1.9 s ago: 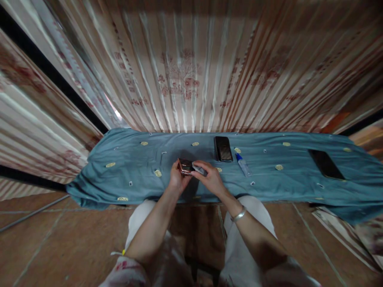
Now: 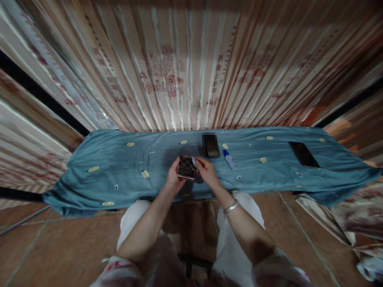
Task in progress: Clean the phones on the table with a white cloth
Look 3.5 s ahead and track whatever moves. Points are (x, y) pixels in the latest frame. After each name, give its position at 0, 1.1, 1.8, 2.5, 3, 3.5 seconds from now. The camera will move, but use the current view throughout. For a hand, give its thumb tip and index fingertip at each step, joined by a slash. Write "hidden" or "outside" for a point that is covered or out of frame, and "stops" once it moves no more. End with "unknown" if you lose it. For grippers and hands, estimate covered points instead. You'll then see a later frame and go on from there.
small white cloth: (194, 163) (189, 168) (191, 177) (184, 176) (186, 174) (193, 165)
left hand: (179, 158)/(187, 157) (177, 160)/(185, 162) (175, 161)/(182, 161) (174, 157)/(178, 158) unknown
right hand: (195, 160)/(190, 158) (189, 168)/(186, 172) (192, 179)/(188, 171) (184, 178)/(180, 170) (185, 174)/(182, 165) (191, 165)/(190, 158)

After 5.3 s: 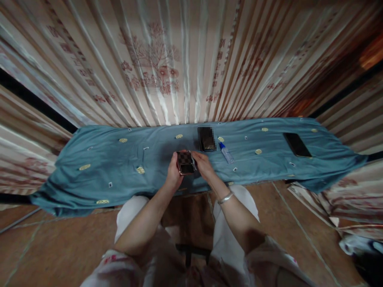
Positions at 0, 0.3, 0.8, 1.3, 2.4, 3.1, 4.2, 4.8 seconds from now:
brown checkered flip phone: (186, 163) (183, 163) (181, 161) (175, 157) hidden (180, 157) (192, 165) (190, 155)
small white cloth: hidden (192, 162) (190, 163) (185, 172) (185, 169) (185, 166) (199, 155) (200, 170)
left hand: (176, 151)/(185, 152) (173, 153)/(183, 154) (170, 151)/(180, 152) (165, 151)/(174, 150) (181, 153)/(184, 160) (173, 150)/(181, 151) (187, 154)/(193, 154) (182, 147)/(190, 150)

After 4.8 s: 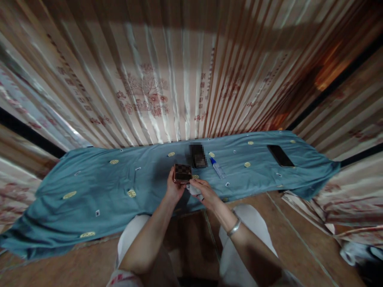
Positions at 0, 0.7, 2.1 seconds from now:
brown checkered flip phone: (183, 174) (200, 159) (200, 153)
small white cloth: (193, 190) (209, 170) (210, 163)
right hand: (190, 180)/(188, 184) (206, 162)/(205, 167) (207, 161)/(207, 155)

